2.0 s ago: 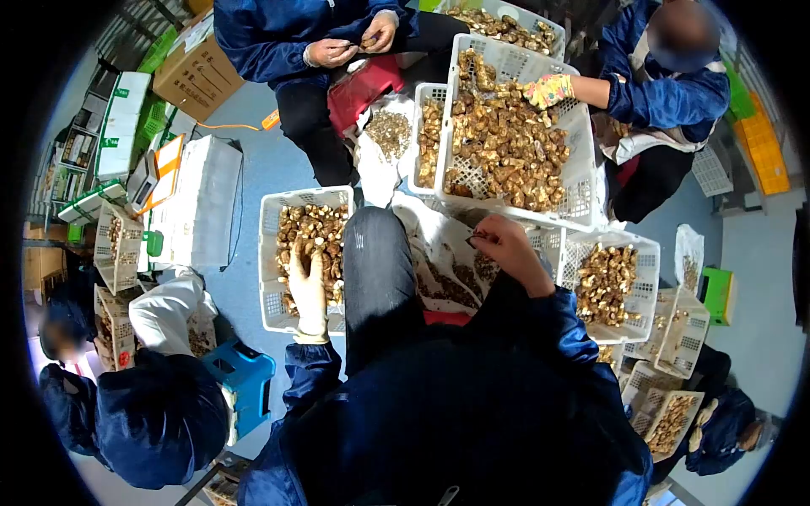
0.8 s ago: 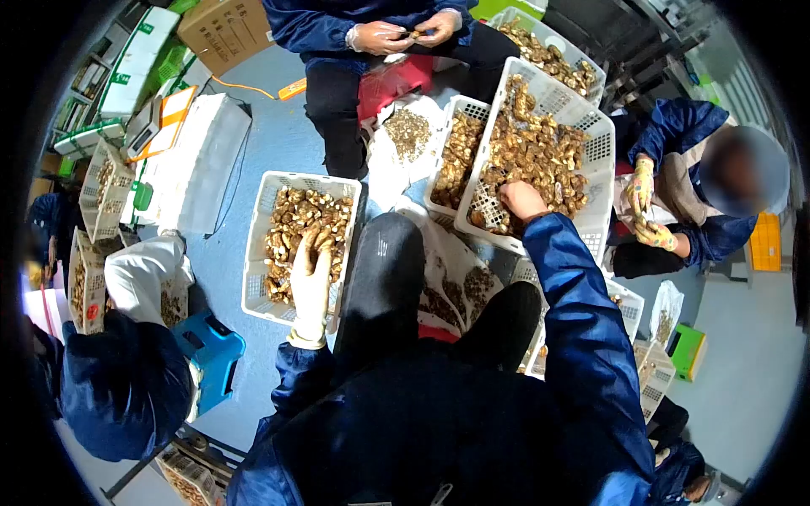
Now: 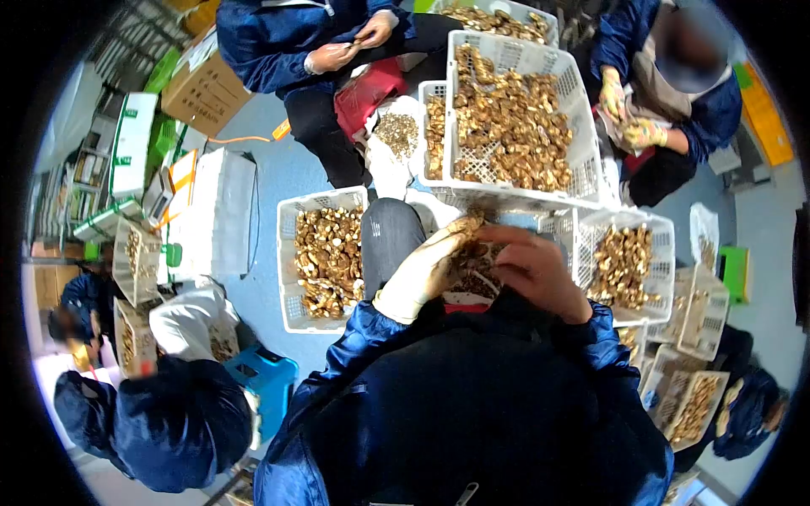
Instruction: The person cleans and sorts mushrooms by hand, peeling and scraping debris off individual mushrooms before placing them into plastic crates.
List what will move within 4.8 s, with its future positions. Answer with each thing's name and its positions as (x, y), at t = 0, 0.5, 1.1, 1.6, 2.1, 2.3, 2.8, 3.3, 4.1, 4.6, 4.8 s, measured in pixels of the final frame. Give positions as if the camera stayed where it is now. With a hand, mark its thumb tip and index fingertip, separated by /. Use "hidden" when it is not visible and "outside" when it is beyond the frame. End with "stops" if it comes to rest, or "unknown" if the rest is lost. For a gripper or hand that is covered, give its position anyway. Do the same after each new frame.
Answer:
small metal scraper blade: (501, 184) (504, 271) (505, 273) (498, 268) (497, 260) (515, 251) (500, 265) (511, 256) (505, 257) (501, 262) (510, 260)
brown mushroom: (466, 231) (475, 264) (478, 274) (479, 275) (479, 273) (486, 273) (483, 285) (481, 281) (481, 277) stops
left hand: (467, 251)/(475, 220) (485, 281)/(487, 254) (485, 288)/(486, 264) (482, 287)/(480, 260) (486, 285)/(482, 249) (474, 262)/(488, 251) (477, 276)/(492, 261) (484, 276)/(490, 258) (487, 279)/(489, 256) (483, 283)/(481, 256) (484, 285)/(482, 258)
right hand: (496, 266)/(500, 261) (513, 287)/(509, 275) (512, 277)/(506, 269) (504, 269)/(503, 263) (505, 261)/(505, 257) (514, 255)/(510, 248) (507, 265)/(507, 260) (511, 257)/(502, 251) (509, 257)/(501, 254) (507, 261)/(497, 260) (511, 256)/(501, 252)

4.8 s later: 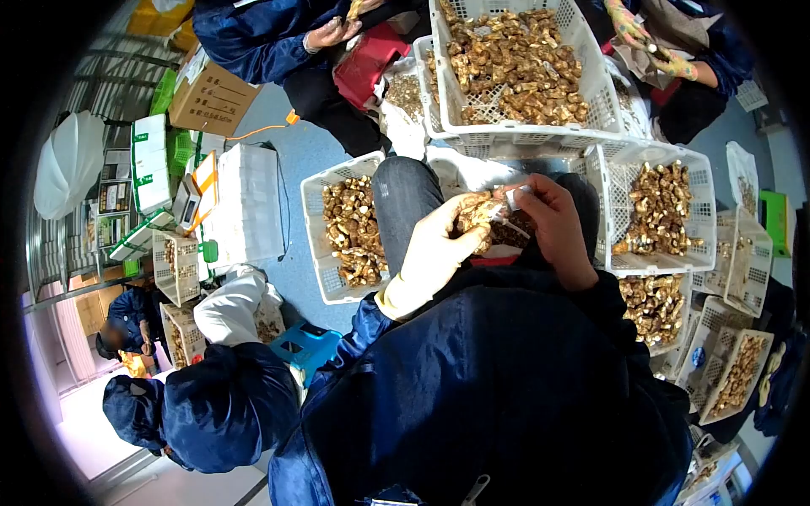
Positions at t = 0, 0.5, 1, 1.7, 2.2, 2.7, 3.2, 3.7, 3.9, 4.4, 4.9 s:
small metal scraper blade: (513, 199) (508, 201) (507, 205) (500, 205) (509, 207) (497, 202) (508, 205) (512, 200) (495, 209) (489, 203) hidden
brown mushroom: (477, 220) (478, 232) (476, 234) (473, 216) (474, 219) (474, 220) (482, 218) (466, 217) (466, 216) (465, 219) (308, 213)
left hand: (486, 229)/(483, 200) (476, 219)/(491, 201) (477, 220)/(490, 201) (479, 231)/(475, 200) (482, 240)/(480, 205) (474, 235)/(475, 183) (475, 232)/(487, 184) (477, 234)/(468, 181) (475, 232)/(464, 178) (468, 232)/(462, 177) (312, 211)/(288, 192)
right hand: (513, 194)/(502, 192) (518, 192)/(511, 202) (517, 191)/(512, 199) (504, 206)/(498, 206) (511, 202)/(500, 204) (503, 204)/(495, 206) (514, 193)/(516, 203) (513, 194)/(507, 203) (500, 209)/(499, 212) (496, 206)/(489, 199) (513, 145)/(513, 146)

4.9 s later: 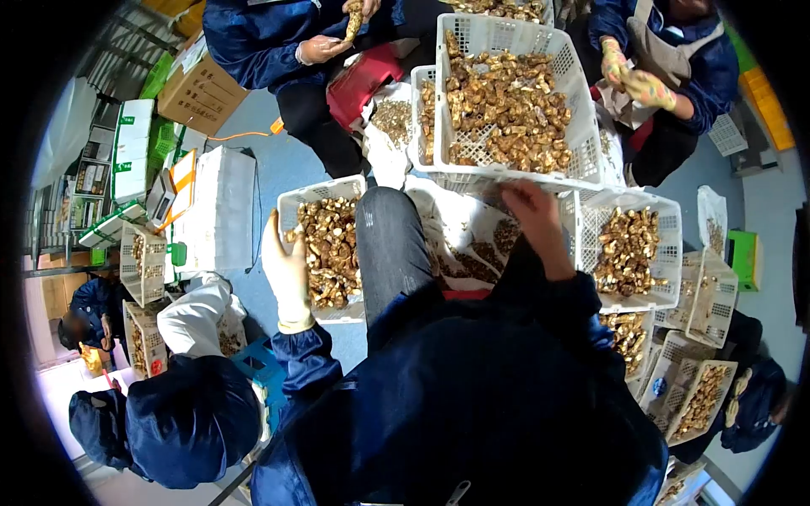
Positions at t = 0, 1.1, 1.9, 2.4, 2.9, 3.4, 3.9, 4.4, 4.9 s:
small metal scraper blade: hidden hidden (457, 168) (476, 199) (486, 200) (471, 214) (481, 202) hidden hidden
brown mushroom: hidden (472, 147) (443, 181) (449, 207) (454, 213) (449, 208) (374, 211) (298, 251) hidden
left hand: (299, 234)/(277, 211) (313, 226)/(298, 211) (433, 184)/(450, 172) (450, 218)/(460, 197) (458, 225)/(459, 197) (454, 224)/(446, 186) (383, 215)/(371, 187) (306, 253)/(291, 243) (305, 244)/(295, 233)
right hand: (505, 193)/(504, 193) (456, 142)/(464, 142) (461, 165)/(474, 168) (481, 197)/(489, 208) (492, 193)/(496, 204) (480, 213)/(484, 221) (487, 191)/(485, 196) (474, 155)/(482, 153) (460, 165)/(466, 165)

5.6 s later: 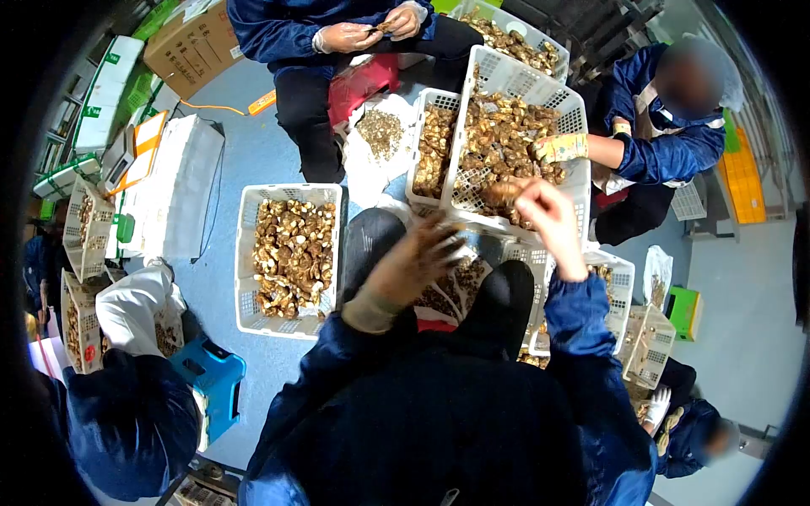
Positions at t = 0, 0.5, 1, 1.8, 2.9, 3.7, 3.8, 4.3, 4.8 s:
small metal scraper blade: hidden (537, 268) (563, 235) hidden (514, 294) (523, 303) (524, 305) (532, 314) (520, 305)
brown mushroom: (501, 195) (493, 256) (342, 213) hidden hidden hidden hidden hidden hidden
brown mushroom: hidden hidden hidden (524, 218) (488, 290) (513, 311) (516, 311) (492, 310) (488, 308)
left hand: (415, 225)/(447, 215) (493, 281)/(506, 249) (327, 223)/(335, 206) (275, 253)/(284, 239) (486, 301)/(487, 267) (511, 321)/(524, 296) (514, 320)/(527, 299) (483, 289)/(502, 297) (476, 284)/(496, 297)
right hand: (514, 201)/(521, 208) (544, 275)/(549, 279) (566, 232)/(568, 247) (526, 220)/(529, 216) (522, 299)/(521, 293) (530, 304)/(522, 302) (533, 308)/(524, 305) (540, 313)/(537, 314) (530, 305)/(524, 299)

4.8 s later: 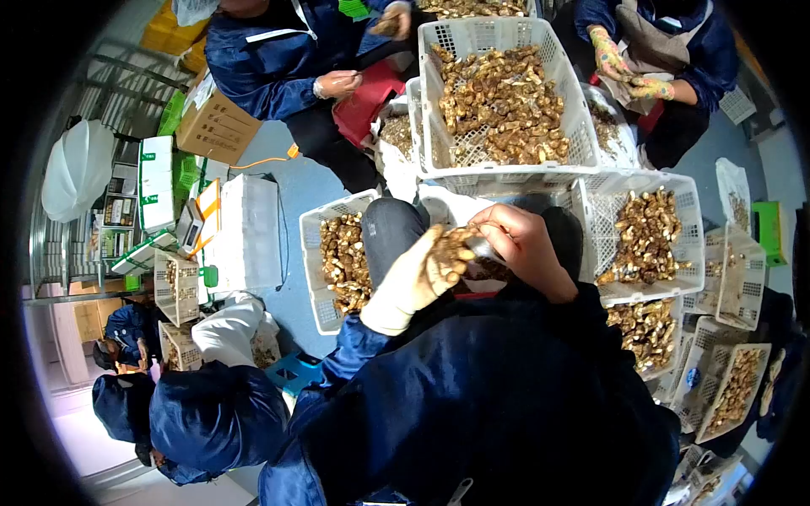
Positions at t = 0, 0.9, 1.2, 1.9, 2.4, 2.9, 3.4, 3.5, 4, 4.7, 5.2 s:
small metal scraper blade: (473, 231) hidden hidden (443, 221) (470, 227) (473, 224) (474, 222) (467, 223) (473, 226) (466, 235) (479, 226)
brown mushroom: (453, 245) (329, 254) hidden hidden hidden hidden hidden hidden hidden hidden hidden
brown mushroom: hidden (546, 152) (477, 146) (424, 226) (451, 228) (450, 231) (446, 231) (446, 233) (447, 232) (453, 247) (456, 239)
left hand: (427, 224)/(462, 234) (320, 247)/(323, 237) (365, 204)/(391, 192) (432, 232)/(427, 201) (452, 238)/(447, 204) (450, 236)/(454, 213) (448, 238)/(444, 215) (448, 238)/(443, 213) (450, 240)/(449, 222) (439, 233)/(463, 236) (454, 242)/(460, 218)
right hand: (484, 229)/(478, 225) (540, 145)/(547, 143) (491, 155)/(492, 151) (457, 225)/(457, 221) (479, 227)/(473, 218) (484, 226)/(475, 215) (475, 224)/(467, 220) (475, 222)/(465, 218) (477, 226)/(471, 218) (477, 233)/(470, 227) (483, 223)/(475, 219)

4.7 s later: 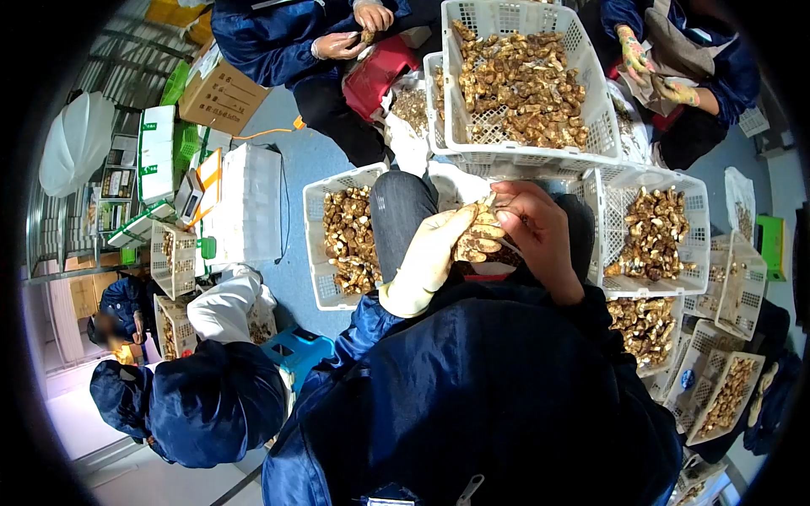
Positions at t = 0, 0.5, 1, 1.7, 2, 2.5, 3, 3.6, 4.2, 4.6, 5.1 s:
small metal scraper blade: (495, 211) (509, 204) (502, 211) (498, 210) (501, 202) hidden hidden hidden (541, 129) (522, 116) (484, 201)
brown mushroom: (478, 224) (483, 215) (460, 212) (464, 221) (458, 218) (322, 221) hidden hidden hidden hidden hidden
brown mushroom: hidden hidden hidden hidden hidden hidden hidden hidden (544, 142) (502, 128) (458, 208)
left hand: (465, 207)/(489, 213) (482, 217)/(488, 194) (465, 215)/(464, 192) (471, 221)/(479, 209) (465, 219)/(463, 205) (333, 216)/(316, 203) (348, 207)/(336, 195) (351, 199)/(341, 183) (365, 204)/(355, 185) (401, 193)/(401, 163) (457, 219)/(466, 199)
right hand: (507, 210)/(499, 203) (514, 201)/(504, 196) (512, 205)/(500, 205) (506, 207)/(493, 204) (505, 196)/(495, 195) (549, 126)/(563, 138) (545, 142)/(546, 140) (549, 138)/(555, 140) (539, 128)/(547, 130) (519, 117)/(527, 120) (492, 204)/(485, 192)

